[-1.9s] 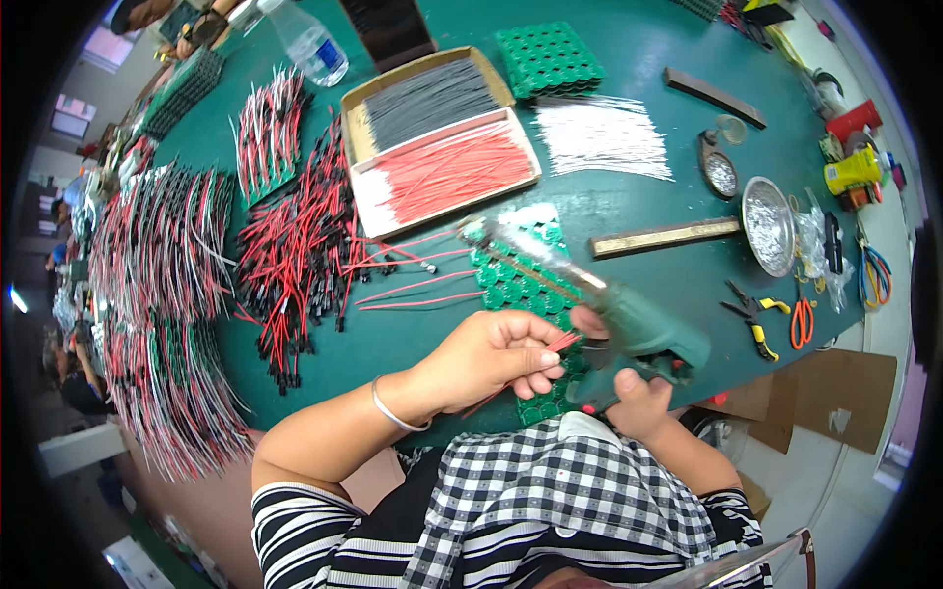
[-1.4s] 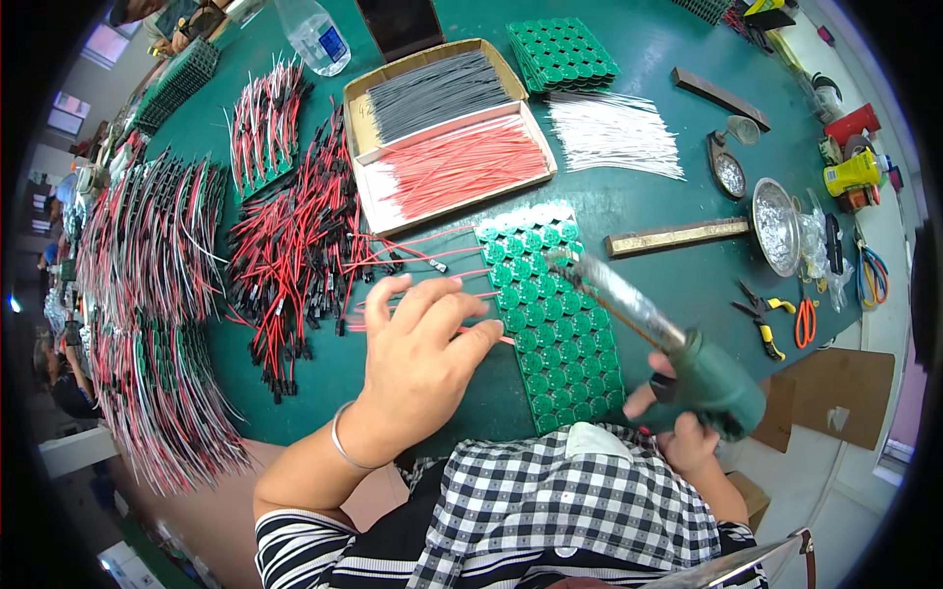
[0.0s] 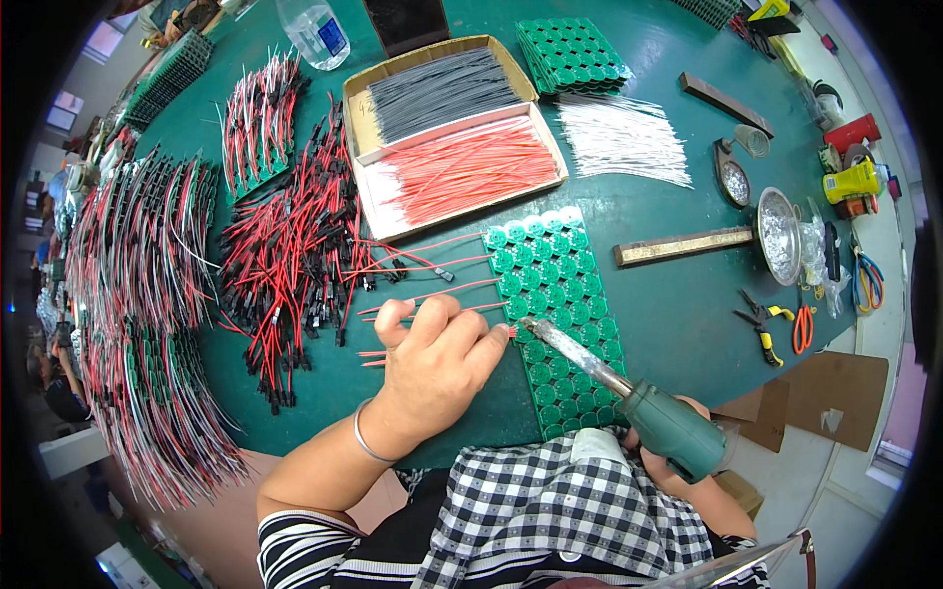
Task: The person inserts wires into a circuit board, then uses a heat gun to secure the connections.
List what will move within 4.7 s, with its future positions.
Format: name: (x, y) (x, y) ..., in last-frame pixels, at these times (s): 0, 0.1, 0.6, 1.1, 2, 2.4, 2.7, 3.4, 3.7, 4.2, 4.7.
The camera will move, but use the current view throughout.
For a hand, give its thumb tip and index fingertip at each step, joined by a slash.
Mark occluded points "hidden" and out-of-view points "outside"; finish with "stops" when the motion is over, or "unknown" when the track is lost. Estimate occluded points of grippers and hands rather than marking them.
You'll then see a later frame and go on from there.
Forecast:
left hand: (491, 342)/(498, 334) (491, 342)/(497, 334) (490, 341)/(497, 335) (489, 341)/(496, 337) (498, 359)/(506, 350) (500, 355)/(506, 349) (501, 364)/(506, 360) (524, 438)/(541, 422) (521, 429)/(538, 413) (501, 396)/(514, 386) (489, 352)/(495, 347)
right hand: (631, 440)/(628, 427) (633, 439)/(625, 437) (626, 441)/(627, 418) (645, 444)/(639, 426) (633, 448)/(631, 429) (686, 429)/(684, 382) (701, 418)/(691, 371) (666, 377)/(648, 336) (669, 369)/(650, 328) (694, 410)/(679, 356) (634, 449)/(636, 429)

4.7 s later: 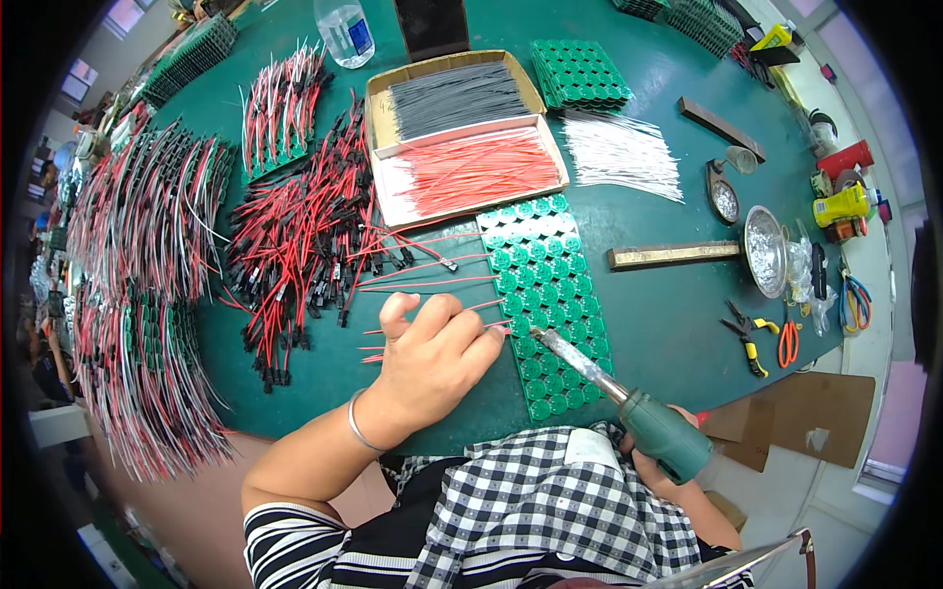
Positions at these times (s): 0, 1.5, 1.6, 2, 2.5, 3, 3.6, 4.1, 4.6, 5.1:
left hand: (485, 342)/(491, 337) (496, 356)/(497, 351) (496, 355)/(497, 350) (499, 381)/(506, 373) (500, 379)/(505, 372) (499, 378)/(502, 372) (502, 397)/(508, 389) (502, 395)/(507, 389) (500, 397)/(505, 391) (444, 106)/(440, 106)
right hand: (621, 449)/(624, 429) (629, 452)/(628, 437) (629, 452)/(627, 436) (634, 461)/(639, 440) (626, 458)/(629, 439) (642, 464)/(642, 438) (631, 466)/(631, 450) (628, 469)/(630, 452) (660, 462)/(652, 410) (689, 462)/(680, 417)

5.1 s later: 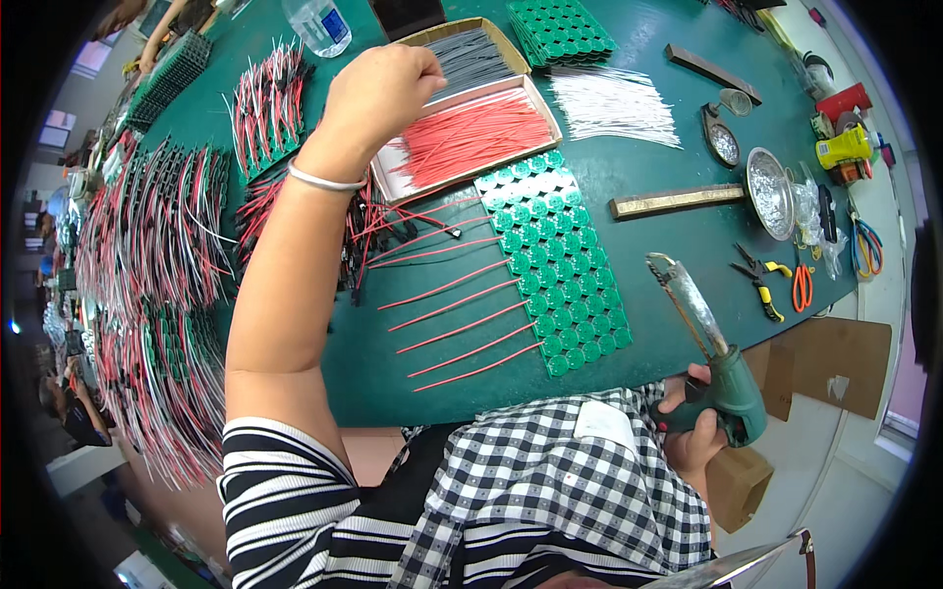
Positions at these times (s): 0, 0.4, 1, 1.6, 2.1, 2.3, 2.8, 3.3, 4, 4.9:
single red wire: hidden hidden (389, 323) (434, 275) (472, 369) (477, 370) (476, 369) (476, 368) (479, 378) (479, 378)
left hand: (428, 81)/(425, 82) (393, 123)/(394, 124) (335, 360)/(330, 354) (419, 293)/(410, 291) (519, 367)/(524, 363) (521, 369)/(522, 369) (521, 369)/(523, 369) (522, 368)/(521, 367) (500, 289)/(506, 278) (474, 66)/(460, 61)
right hand: (710, 412)/(698, 367) (724, 410)/(712, 369) (742, 360)/(723, 320) (717, 399)/(699, 357) (658, 429)/(667, 394) (658, 440)/(661, 414) (657, 433)/(655, 414) (652, 434)/(651, 411) (748, 338)/(730, 299) (742, 335)/(727, 293)

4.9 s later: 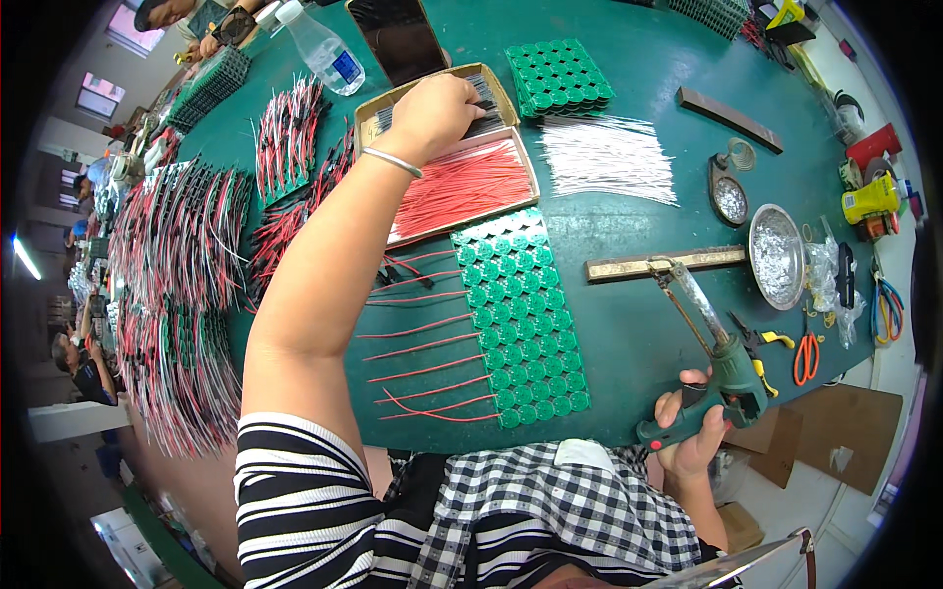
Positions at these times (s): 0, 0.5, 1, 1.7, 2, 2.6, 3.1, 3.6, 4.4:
bunch of black wires: (469, 109) (458, 102) (497, 301) (373, 269) (390, 264) (394, 263) (417, 272) (388, 261) (386, 267)
left hand: (477, 111)/(465, 105) (468, 120)/(453, 114) (535, 323)/(555, 303) (398, 276)/(411, 270) (423, 267)/(434, 261) (454, 279)/(460, 267) (483, 295)/(497, 275) (440, 265)/(446, 253) (439, 265)/(446, 256)
right hand: (721, 410)/(716, 361) (722, 406)/(715, 359) (714, 394)/(708, 343) (665, 312)/(673, 253) (667, 318)/(664, 264) (624, 337)/(610, 296) (669, 310)/(648, 277) (605, 354)/(603, 316) (575, 361)/(583, 325)

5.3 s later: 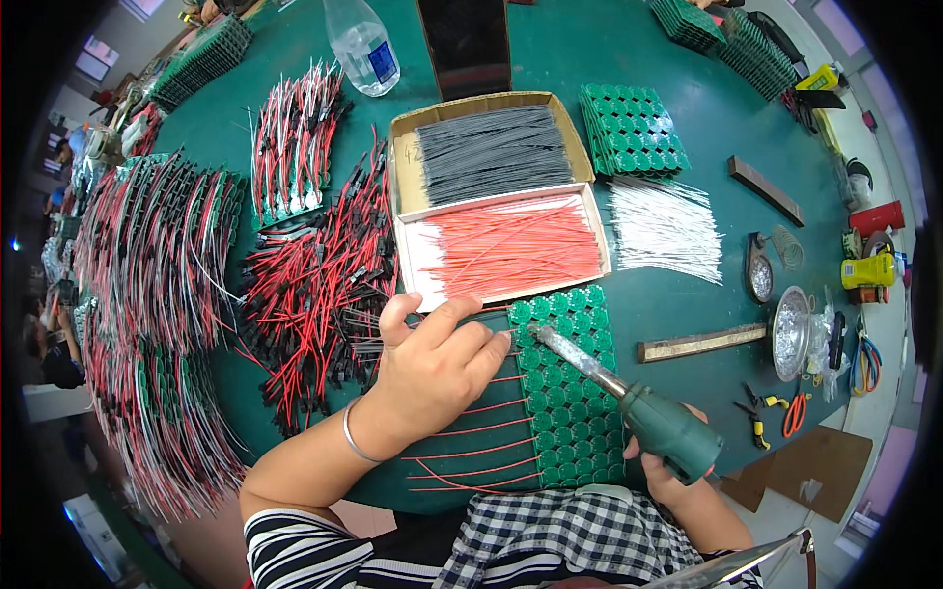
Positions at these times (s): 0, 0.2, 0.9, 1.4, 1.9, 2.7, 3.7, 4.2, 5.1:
bunch of black wires: (423, 340) (423, 342) (422, 342) (427, 358) (428, 361) (435, 376) (434, 381) (440, 404) (441, 404)
left hand: (489, 353)/(499, 343) (486, 353)/(496, 342) (486, 351)/(496, 341) (496, 372)/(503, 362) (495, 371)/(503, 361) (499, 398)/(511, 382) (496, 394)/(506, 377) (495, 416)/(510, 396) (497, 412)/(512, 396)
right hand: (630, 459)/(632, 412) (622, 453)/(624, 421) (644, 454)/(637, 435) (632, 475)/(631, 437) (621, 469)/(623, 441) (639, 482)/(634, 460) (640, 482)/(637, 471) (627, 500)/(628, 479) (630, 496)/(629, 493)

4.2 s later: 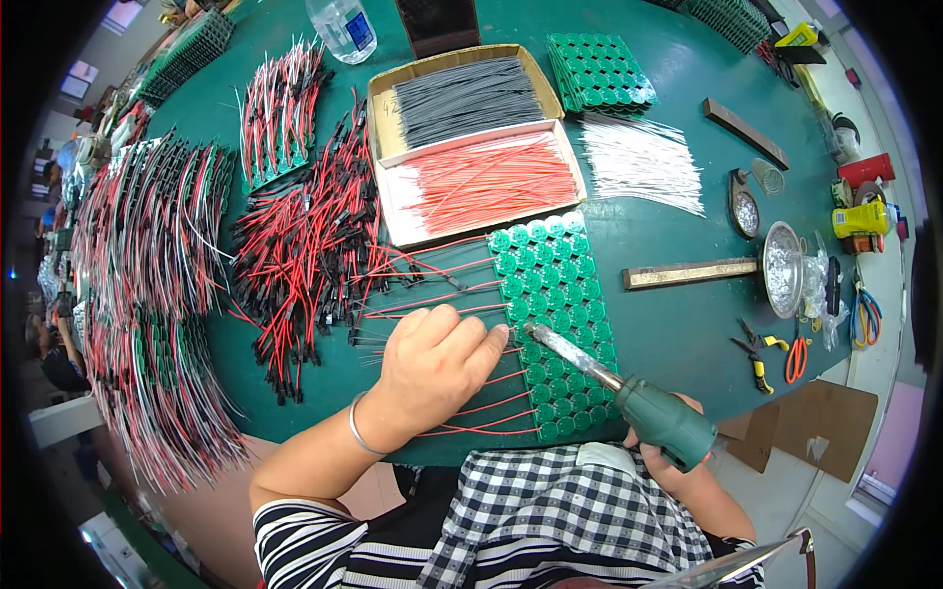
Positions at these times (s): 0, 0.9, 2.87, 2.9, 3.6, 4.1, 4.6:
bunch of black wires: (427, 343) (429, 344) (443, 379) (443, 379) (446, 380) (448, 387) (449, 398)
left hand: (484, 353)/(497, 331) (486, 350)/(499, 331) (499, 388)/(512, 370) (499, 388)/(513, 371) (498, 390)/(514, 373) (501, 396)/(515, 385) (503, 406)/(514, 399)
right hand: (628, 440)/(628, 419) (631, 437)/(629, 434) (639, 465)/(633, 444) (638, 466)/(632, 445) (633, 467)/(630, 451) (636, 476)/(634, 460) (632, 480)/(632, 459)

